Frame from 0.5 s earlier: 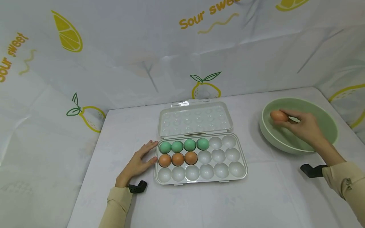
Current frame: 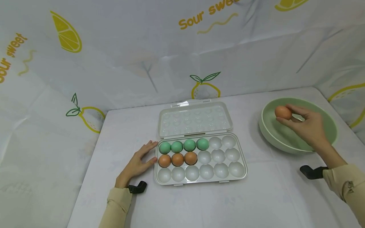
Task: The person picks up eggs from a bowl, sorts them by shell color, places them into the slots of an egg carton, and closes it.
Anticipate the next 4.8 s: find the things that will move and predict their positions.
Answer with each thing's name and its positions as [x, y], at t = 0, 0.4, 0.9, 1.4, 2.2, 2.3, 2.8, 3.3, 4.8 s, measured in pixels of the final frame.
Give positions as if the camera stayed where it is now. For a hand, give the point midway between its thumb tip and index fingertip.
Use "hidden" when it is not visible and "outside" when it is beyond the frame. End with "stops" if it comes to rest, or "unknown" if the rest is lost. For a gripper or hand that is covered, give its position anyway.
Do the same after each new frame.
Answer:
brown egg: [283, 113] [283, 113] [281, 112] [268, 112] [234, 130] [231, 132] [211, 149] [205, 156] [204, 157]
right hand: [289, 113] [289, 113] [288, 112] [272, 113] [240, 132] [236, 134] [216, 151] [210, 158] [238, 129]

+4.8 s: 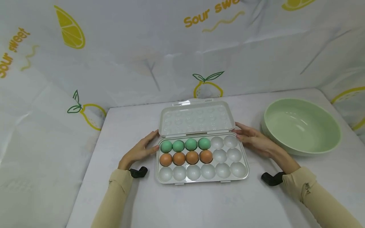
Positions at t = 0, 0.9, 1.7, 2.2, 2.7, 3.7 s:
white plastic egg carton lid: [197, 118] [195, 112] [199, 134] [202, 152] [201, 156] [201, 155]
left hand: [163, 139] [163, 137] [163, 145] [159, 145] [163, 159] [180, 173]
right hand: [240, 129] [242, 126] [245, 126] [247, 136] [240, 158] [230, 174]

